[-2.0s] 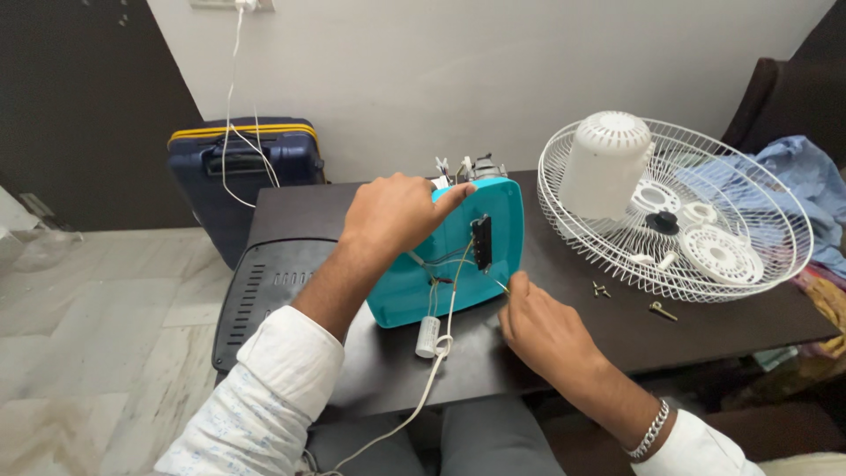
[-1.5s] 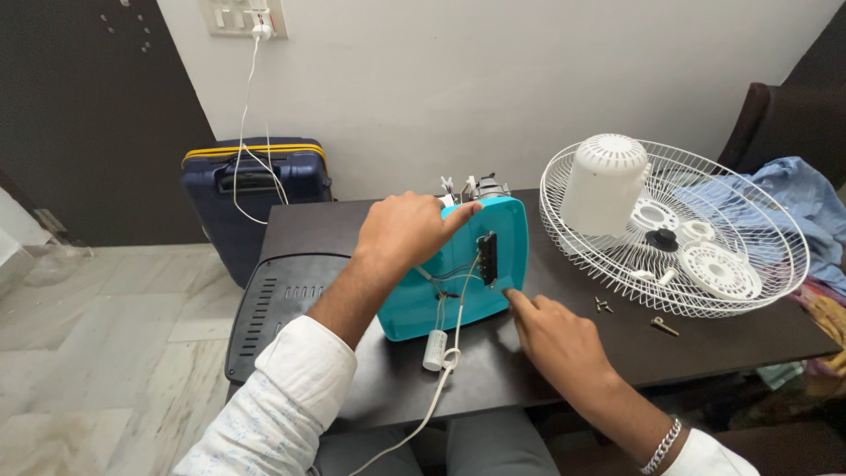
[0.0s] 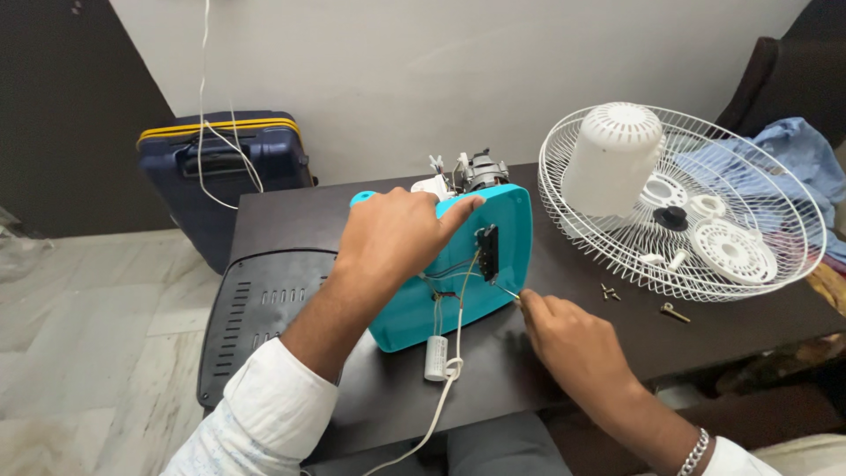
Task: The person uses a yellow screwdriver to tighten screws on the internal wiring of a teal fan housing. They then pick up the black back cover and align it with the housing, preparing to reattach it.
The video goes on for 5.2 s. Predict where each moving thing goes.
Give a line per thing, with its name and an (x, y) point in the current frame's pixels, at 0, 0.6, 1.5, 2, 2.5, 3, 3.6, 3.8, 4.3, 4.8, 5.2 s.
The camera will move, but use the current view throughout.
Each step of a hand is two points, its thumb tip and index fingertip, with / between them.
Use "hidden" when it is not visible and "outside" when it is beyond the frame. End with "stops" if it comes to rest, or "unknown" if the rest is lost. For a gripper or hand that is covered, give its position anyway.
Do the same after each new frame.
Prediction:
teal fan housing: (452, 271) (452, 268) (460, 273) (460, 274) (460, 274) (459, 276) (456, 273) (465, 278) stops
yellow screwdriver: (516, 296) (525, 316) (533, 316) (532, 314) (532, 317) (518, 308) (527, 312) (511, 306) (528, 308) stops
left hand: (476, 202)/(423, 235) (476, 201)/(423, 230) (490, 206)/(431, 230) (487, 206)/(429, 231) (488, 206)/(431, 230) (486, 210)/(430, 234) (482, 204)/(427, 237) (497, 211)/(437, 233) stops
right hand: (527, 312)/(530, 297) (530, 314)/(526, 316) (540, 324)/(535, 303) (537, 331)/(530, 302) (534, 331)/(527, 305) (528, 331)/(521, 301) (531, 332)/(541, 319) (523, 329)/(519, 303) (544, 341)/(534, 303) stops

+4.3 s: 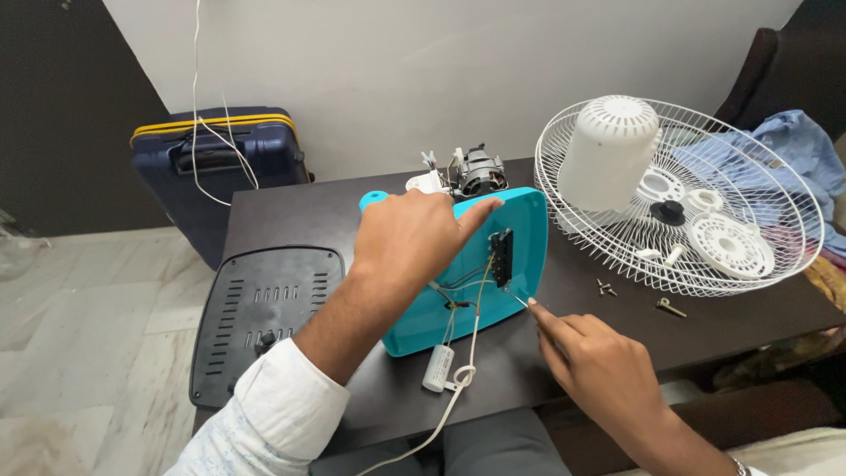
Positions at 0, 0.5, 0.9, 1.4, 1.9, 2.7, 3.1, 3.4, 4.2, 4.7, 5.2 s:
yellow screwdriver: (526, 305) (533, 312) (531, 310) (522, 301) (529, 300) (527, 293) (522, 290) (522, 291) (519, 287) (527, 283) (546, 279)
left hand: (496, 207)/(431, 236) (496, 206)/(435, 230) (496, 207)/(435, 230) (492, 207)/(435, 230) (485, 196)/(430, 226) stops
right hand: (543, 338)/(532, 299) (543, 335)/(534, 301) (540, 333)/(533, 305) (530, 324)/(525, 295) (531, 317)/(549, 306) (531, 299)/(535, 303) (538, 315)/(534, 291) (532, 309)/(536, 301) (533, 306)/(530, 284) (537, 291)/(535, 298) (540, 290)/(540, 304)

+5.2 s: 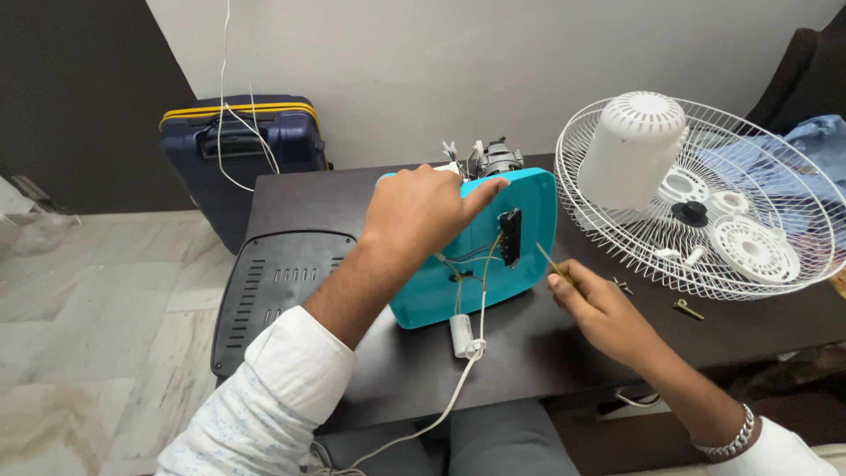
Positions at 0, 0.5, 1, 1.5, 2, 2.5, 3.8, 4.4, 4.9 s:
yellow screwdriver: (559, 270) (531, 276) (461, 301) (467, 298) (515, 306) (541, 302) (556, 298) (538, 279) (513, 252)
white power cord: (431, 426) (431, 426) (431, 426) (431, 426) (431, 426) (431, 426) (463, 364) (364, 372) (407, 363)
small metal screw: hidden hidden (305, 356) (313, 346) (318, 343) hidden hidden hidden hidden
left hand: (503, 186)/(444, 212) (486, 186)/(447, 181) (287, 291)/(286, 277) (309, 351)/(317, 338) (317, 344)/(316, 338) (355, 339)/(352, 330) (478, 377)/(470, 350) (415, 278)/(431, 263) (450, 259)/(449, 231)
right hand: (553, 280)/(552, 294) (524, 287)/(519, 296) (439, 313)/(442, 304) (446, 309)/(450, 301) (489, 314)/(495, 307) (510, 301)/(488, 299) (512, 306)/(501, 298) (493, 287)/(486, 276) (469, 256)/(463, 229)

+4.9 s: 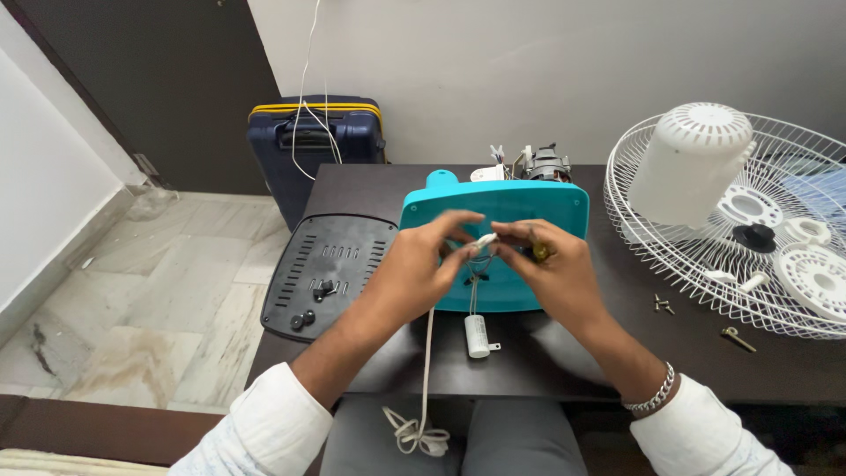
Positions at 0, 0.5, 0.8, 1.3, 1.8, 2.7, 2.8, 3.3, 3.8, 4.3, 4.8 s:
yellow screwdriver: (539, 250) (519, 243) (518, 243) (500, 250) (493, 248) (500, 254) (500, 253) (501, 257) stops
white power cord: (428, 346) (421, 346) (422, 347) (430, 348) (343, 366) (286, 201) (301, 192) (333, 174) (362, 191) (362, 208) (363, 209)
left hand: (476, 250)/(478, 223) (470, 241)/(458, 233) (468, 238)/(464, 236) (452, 285)/(439, 251) (345, 388)/(360, 376) (272, 206)/(293, 202) (291, 195)/(320, 191) (342, 200)/(350, 165) (350, 218)/(378, 182) (393, 283)/(373, 275) (477, 372)/(497, 329)

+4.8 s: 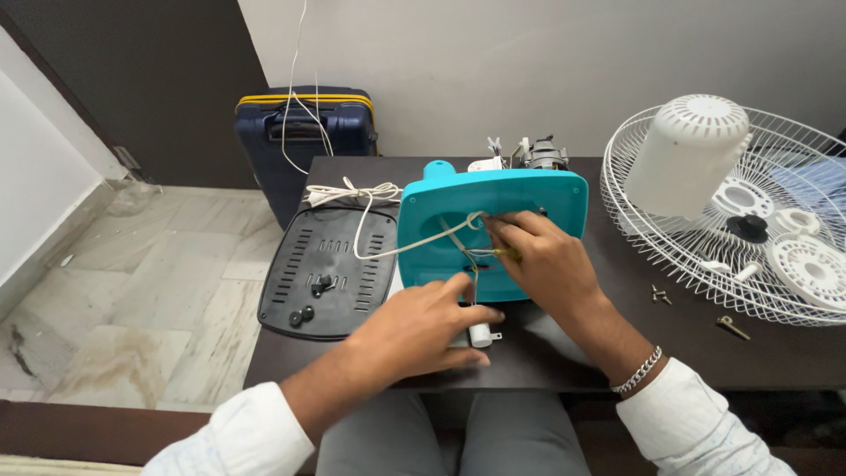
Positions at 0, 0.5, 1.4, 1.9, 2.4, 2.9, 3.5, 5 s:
yellow screwdriver: (502, 253) (508, 256) (513, 253) (530, 241) (506, 239) (512, 237) (514, 237) (510, 243)
white cylindrical capacitor: (480, 332) (474, 326) (462, 237) (461, 233) (454, 225) stops
left hand: (477, 364)/(496, 322) (485, 340)/(481, 320) (478, 243)/(464, 214) (474, 237)/(462, 214) (459, 229)/(451, 211) (463, 217)/(451, 220) (469, 229)/(460, 218) (465, 227)/(455, 218)
right hand: (495, 245)/(487, 221) (490, 244)/(489, 223) (497, 241)/(493, 222) (506, 227)/(507, 211) (489, 234)/(490, 219) (492, 237)/(484, 221) (491, 232)/(484, 219) (493, 239)/(484, 222)

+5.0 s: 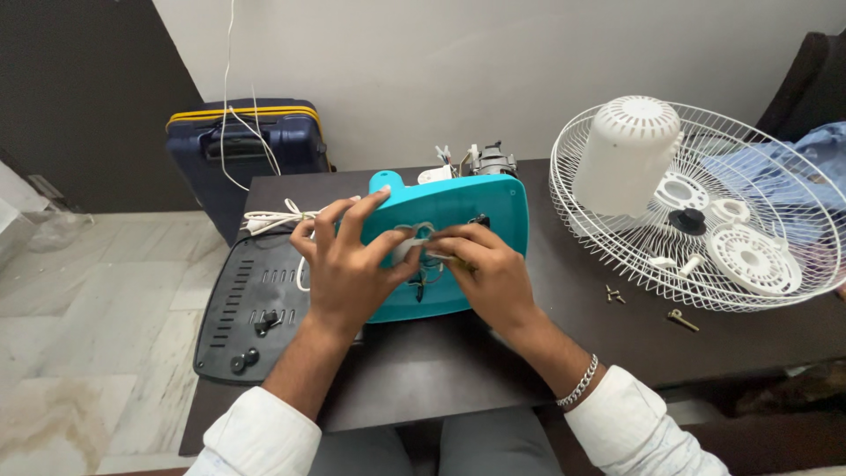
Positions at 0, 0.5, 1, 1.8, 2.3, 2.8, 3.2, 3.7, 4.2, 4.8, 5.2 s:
yellow screwdriver: (459, 262) (455, 260) (470, 259) (460, 255) (459, 251) (471, 247) (478, 238) (489, 248) (476, 267) (481, 261) (476, 273)
left hand: (412, 248)/(401, 241) (413, 248)/(399, 242) (412, 249)/(399, 242) (413, 246)/(399, 241) (415, 245)/(401, 241) (425, 247)/(409, 246) (430, 248)/(411, 248) (425, 249)/(411, 246) stops
right hand: (442, 259)/(431, 243) (442, 257)/(432, 239) (441, 251)/(438, 236) (434, 250)/(432, 236) (429, 244)/(437, 235) (429, 245)/(442, 237) (434, 242)/(448, 236) (482, 261)/(495, 241) (470, 279)/(474, 256) (482, 278)/(479, 261) (474, 287)/(483, 265)

